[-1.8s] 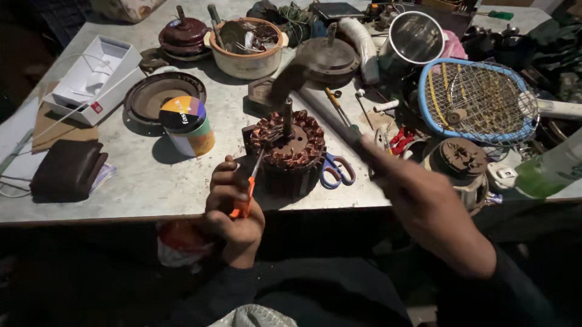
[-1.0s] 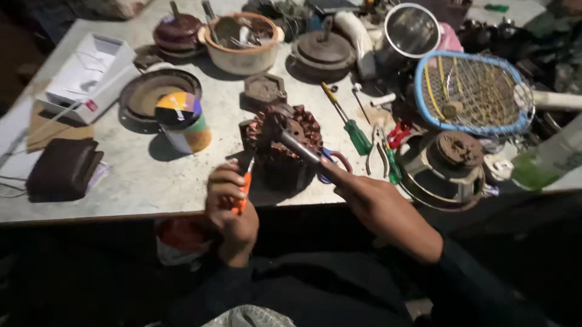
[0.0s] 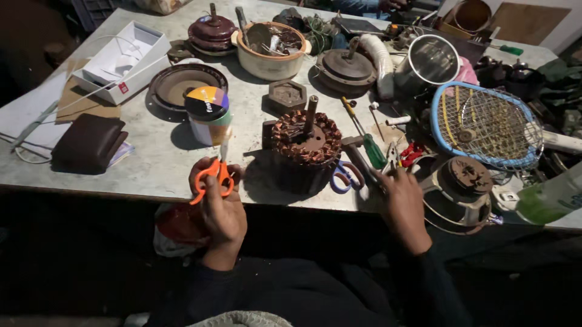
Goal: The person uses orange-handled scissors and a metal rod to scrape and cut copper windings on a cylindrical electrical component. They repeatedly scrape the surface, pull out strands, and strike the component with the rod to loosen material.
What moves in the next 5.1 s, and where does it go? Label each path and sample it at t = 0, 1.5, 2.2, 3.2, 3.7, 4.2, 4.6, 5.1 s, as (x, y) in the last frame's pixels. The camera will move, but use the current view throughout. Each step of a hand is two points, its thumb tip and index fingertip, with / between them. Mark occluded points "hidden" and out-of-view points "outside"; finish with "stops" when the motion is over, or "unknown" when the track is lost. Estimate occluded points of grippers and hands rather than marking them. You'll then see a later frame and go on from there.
orange-handled scissors: (219, 167) (243, 175) (257, 179) (247, 162) (261, 162) (278, 178) (272, 175) (275, 170)
left hand: (207, 179)/(207, 162) (233, 184)/(233, 172) (247, 187)/(253, 174) (231, 160)/(228, 159) (252, 165)/(247, 160) (275, 198)/(270, 195) (270, 192)/(261, 187) (273, 192)/(269, 178)
right hand: (385, 189)/(372, 164) (346, 153)/(348, 143) (354, 185)/(356, 167) (352, 190)/(353, 169) (351, 185)/(352, 171) (351, 187)/(352, 171) (359, 155)/(364, 141) (319, 117)/(319, 102)

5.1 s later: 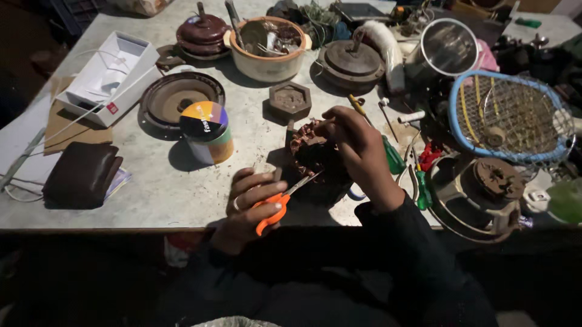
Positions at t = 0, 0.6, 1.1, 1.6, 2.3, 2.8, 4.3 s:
orange-handled scissors: (285, 196) (278, 193) (280, 187) (290, 203) (282, 196) (303, 208) (297, 208)
left hand: (284, 221)/(278, 207) (265, 206)/(269, 194) (266, 205)/(276, 198) (276, 227)/(289, 212) (249, 199)/(258, 191) (309, 233)/(305, 223) (296, 225)/(298, 217)

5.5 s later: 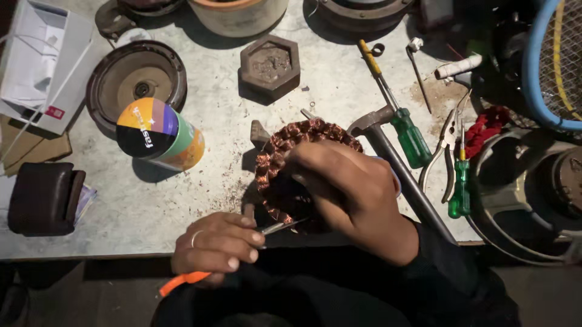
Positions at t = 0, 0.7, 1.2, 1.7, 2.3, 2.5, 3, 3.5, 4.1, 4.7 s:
orange-handled scissors: (238, 245) (262, 274) (265, 285) (270, 274) (261, 275) (266, 271) (256, 280) (249, 287) (247, 303) (261, 279)
metal-handled claw hammer: (406, 180) (406, 180) (406, 180) (406, 180) (406, 180) (406, 180) (407, 197) (426, 196) outside (424, 314)
cylindrical motor stator with copper windings: (298, 176) (302, 180) (302, 185) (306, 179) (319, 178) stops
left hand: (225, 275)/(234, 262) (250, 296)/(243, 280) (272, 301)/(261, 282) (265, 285)/(260, 274) outside/(256, 268) (206, 324)/(262, 261) (166, 311)/(251, 263) (179, 305)/(242, 263) (184, 318)/(215, 268) (198, 291)/(227, 270)
right hand: (308, 179)/(298, 149) (309, 177)/(301, 150) (316, 180)/(311, 155) (317, 179)/(315, 153) (378, 215)/(389, 175) (392, 234)/(401, 212) (409, 221)/(415, 195) (424, 220)/(443, 180) outside outside

